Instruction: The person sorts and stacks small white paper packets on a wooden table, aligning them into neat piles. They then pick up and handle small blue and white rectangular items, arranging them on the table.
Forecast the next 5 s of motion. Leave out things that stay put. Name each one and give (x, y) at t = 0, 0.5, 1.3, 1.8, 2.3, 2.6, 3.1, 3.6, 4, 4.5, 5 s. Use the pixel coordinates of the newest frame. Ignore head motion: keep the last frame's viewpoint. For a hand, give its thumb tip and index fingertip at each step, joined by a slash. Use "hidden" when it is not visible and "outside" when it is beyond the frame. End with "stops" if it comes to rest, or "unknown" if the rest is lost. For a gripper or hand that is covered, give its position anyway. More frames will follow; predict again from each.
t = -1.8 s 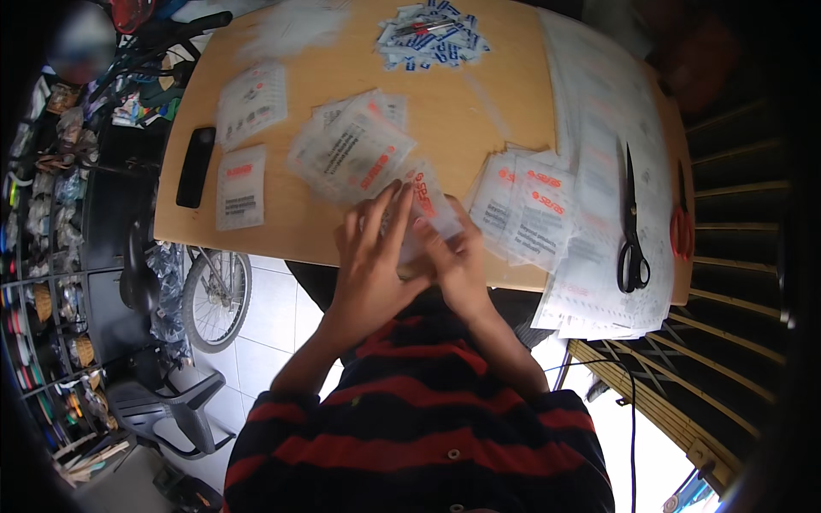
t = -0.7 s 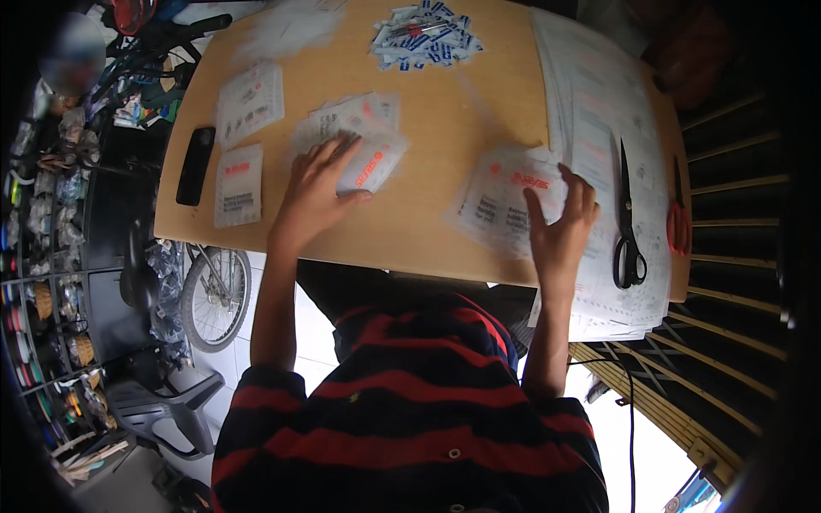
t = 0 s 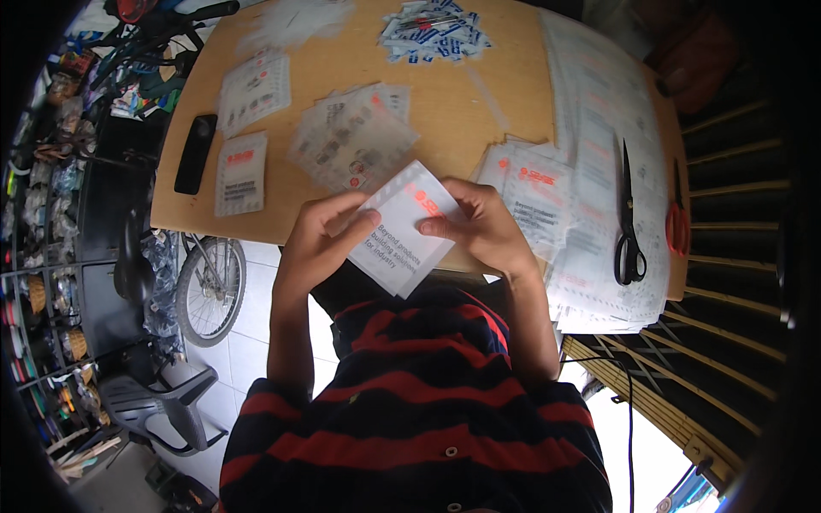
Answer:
white packet with orange logo: (403, 228) (527, 203) hidden hidden hidden hidden hidden hidden hidden hidden hidden
white packet with orange logo: (400, 233) (379, 188) (527, 199) stops
stack of white packets with stamp print: hidden hidden (361, 146) (399, 185) (397, 178) (393, 189) (380, 167) (399, 162) (392, 164) (369, 169) (336, 138)
left hand: (377, 217)/(381, 208) (342, 189)/(356, 185) (445, 185)/(433, 145) (397, 249)/(383, 195) (382, 188)/(368, 136) (380, 179)/(374, 151) (365, 166)/(365, 140) (348, 154)/(351, 145) (343, 150)/(352, 142) (359, 182)/(348, 164) (328, 149)/(321, 136)
right hand: (422, 227)/(416, 206) (537, 196)/(542, 176) (558, 180)/(555, 166) (421, 219)/(437, 197) (415, 230)/(431, 207) (418, 231)/(431, 206) (411, 169)/(424, 149) (445, 167)/(441, 154) (439, 166)/(439, 152) (396, 174)/(400, 160) (409, 169)/(418, 152)

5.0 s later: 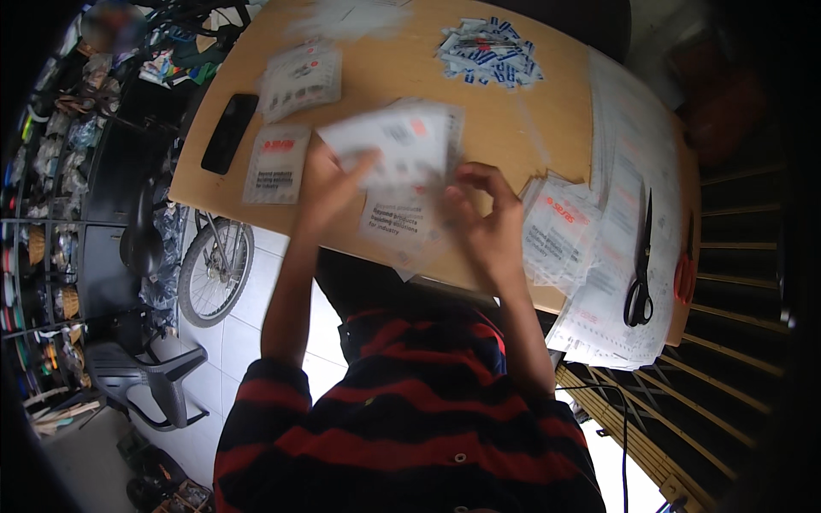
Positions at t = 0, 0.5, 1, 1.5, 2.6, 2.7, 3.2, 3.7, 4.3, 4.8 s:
stack of white packets with stamp print: (391, 146) (302, 80) stops
bunch of white packets with stamp print: hidden (444, 227) (440, 238) (440, 231) (445, 272) (457, 271) (486, 268) (470, 232) (472, 225) (459, 249)
left hand: (373, 154)/(367, 138) (309, 105)/(281, 78) (382, 230)/(404, 166) (387, 230)/(413, 161) (424, 319)/(433, 304) (432, 325)/(443, 300) (394, 182)/(368, 129) (455, 245)/(431, 207) (428, 223)/(418, 193) (434, 258)/(429, 225)
right hand: (453, 188)/(464, 172) (458, 245)/(464, 228) (443, 248)/(450, 227) (427, 220)/(446, 198) (484, 270)/(464, 269) (490, 263)/(478, 252) (510, 274)/(506, 257) (501, 238)/(483, 224) (495, 241)/(487, 228) (478, 239)/(478, 224)

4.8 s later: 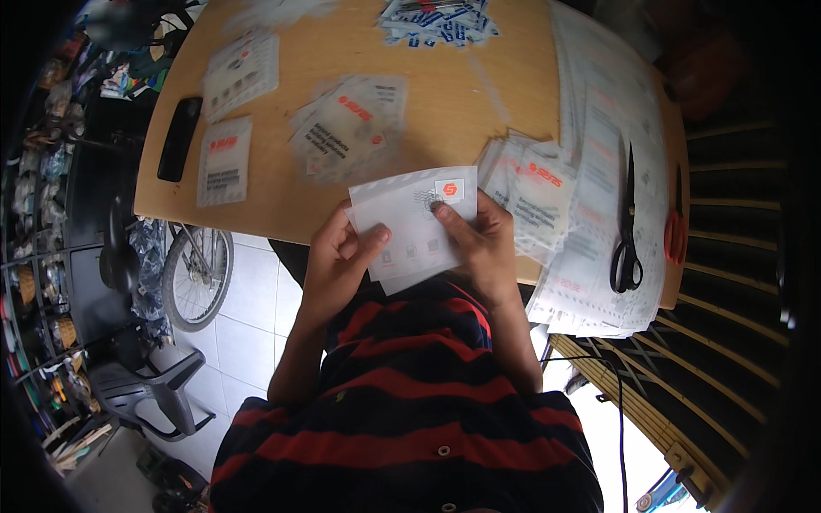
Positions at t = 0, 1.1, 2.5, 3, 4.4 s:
bunch of white packets with stamp print: (414, 226) (464, 272) (484, 285) (486, 284) (539, 257)
left hand: (389, 238)/(381, 203) (332, 116)/(316, 94) (363, 184)/(362, 151) (349, 198)/(355, 121) (489, 234)/(487, 201)
right hand: (436, 213)/(436, 196) (479, 263)/(480, 245) (492, 278)/(495, 260) (494, 277)/(496, 258) (546, 260)/(554, 242)

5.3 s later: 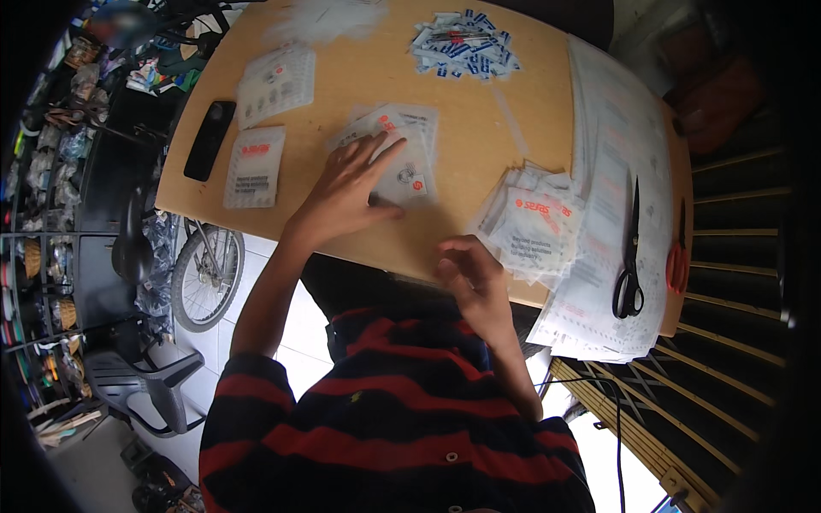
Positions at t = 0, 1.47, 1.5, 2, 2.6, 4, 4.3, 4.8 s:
white packet with stamp print: (391, 169) (276, 83) (275, 82) (275, 82) (275, 82) hidden hidden hidden
white packet with orange logo: hidden (373, 149) (373, 149) (361, 147) (543, 224) stops
white packet with stamp print: hidden hidden hidden (398, 156) (382, 169) (268, 82) (275, 84) (275, 84)
white packet with stamp print: hidden hidden hidden hidden hidden (382, 169) (382, 169) (382, 190)
left hand: (390, 206)/(395, 134) (299, 100)/(271, 77) (324, 120)/(303, 88) (363, 174)/(352, 150) (387, 208)/(381, 154) (245, 86)/(240, 82) (331, 162)/(337, 124) (387, 212)/(373, 190)
right hand: (442, 265)/(444, 251) (436, 225)/(436, 212) (436, 226)/(435, 213) (433, 227)/(430, 210) (566, 224)/(589, 201) (442, 243)/(442, 231) (444, 245)/(445, 232) (416, 245)/(421, 225)

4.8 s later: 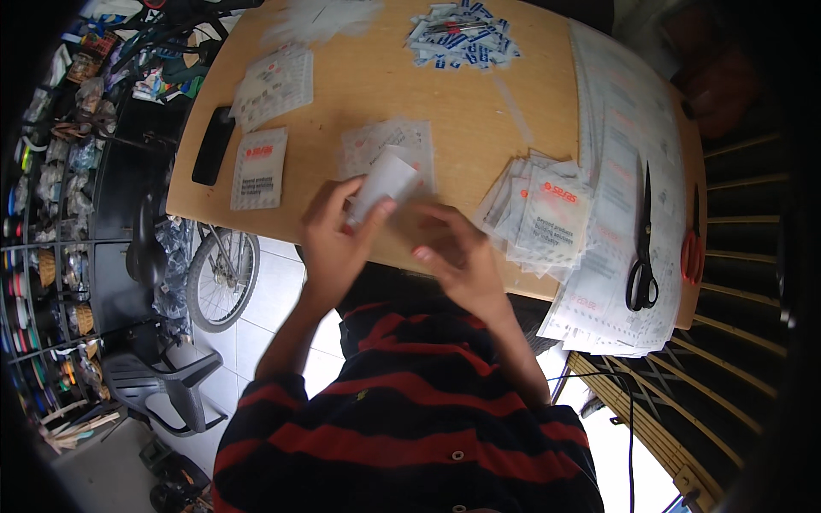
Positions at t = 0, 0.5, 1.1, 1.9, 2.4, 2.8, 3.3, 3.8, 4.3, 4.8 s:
white packet with stamp print: (384, 186) (406, 188) (272, 88) stops
white packets with orange logo: hidden hidden (392, 162) (430, 194) (487, 227) (550, 234) (556, 226) stops
white packet with stamp print: hidden hidden hidden hidden (398, 167) (398, 167) (395, 186) (501, 226) (422, 228) (504, 252)
left hand: (390, 208)/(375, 186) (360, 170)/(355, 159) (353, 170)/(369, 128) (438, 217)/(441, 216) (439, 211)/(458, 195) (512, 259)/(514, 224) (394, 217)/(388, 178) (378, 222)/(366, 188) (392, 246)/(392, 214) (387, 220)/(384, 183)
right hand: (420, 240)/(425, 220) (459, 203)/(454, 191) (448, 228)/(446, 213) (426, 243)/(442, 202) (511, 217)/(515, 206) (563, 238)/(564, 234) (489, 245)/(507, 221) (520, 228)/(514, 216) (470, 244)/(474, 235) (538, 270)/(538, 262)

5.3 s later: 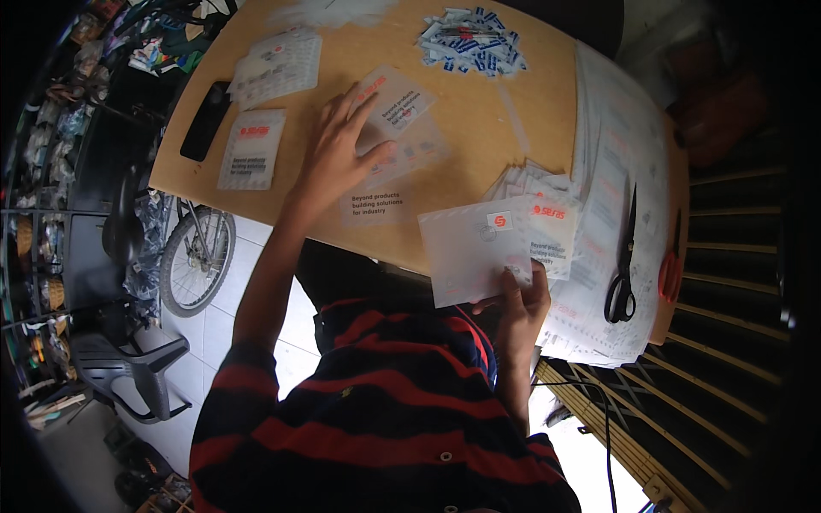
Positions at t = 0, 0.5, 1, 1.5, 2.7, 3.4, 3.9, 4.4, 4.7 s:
white packet with stamp print: (477, 250) (462, 253) (469, 234) (444, 224) (281, 65) stops
white packet with stamp print: (404, 144) (393, 127) (390, 183) (433, 224) (281, 65) stops
white packet with orange logo: (375, 195) (375, 195) (375, 195) (375, 195) (371, 185) (542, 235) (555, 222) hidden hidden
white packet with orange logo: (389, 103) (430, 91) (430, 91) (430, 91) (430, 91) (437, 86) (515, 220) (541, 231) (525, 243)
pile of white logo packets: (536, 212) (536, 212) (536, 212) (536, 212) (536, 212) (536, 212) (536, 212) (536, 223) (527, 231)
left hand: (390, 152)/(378, 101) (374, 152)/(363, 101) (359, 207)/(339, 172) (410, 249)/(404, 225) (369, 209)/(369, 175) (426, 111)/(421, 82) (462, 206)/(498, 200) (526, 225)/(495, 169) (523, 229)/(503, 183)
right hand: (508, 273)/(510, 260) (498, 274)/(497, 261) (492, 264)/(492, 245) (475, 263)/(473, 238) (456, 261)/(448, 241) (559, 239)/(564, 247) (541, 251)/(539, 238) (560, 234)/(585, 236) (536, 231)/(564, 234)

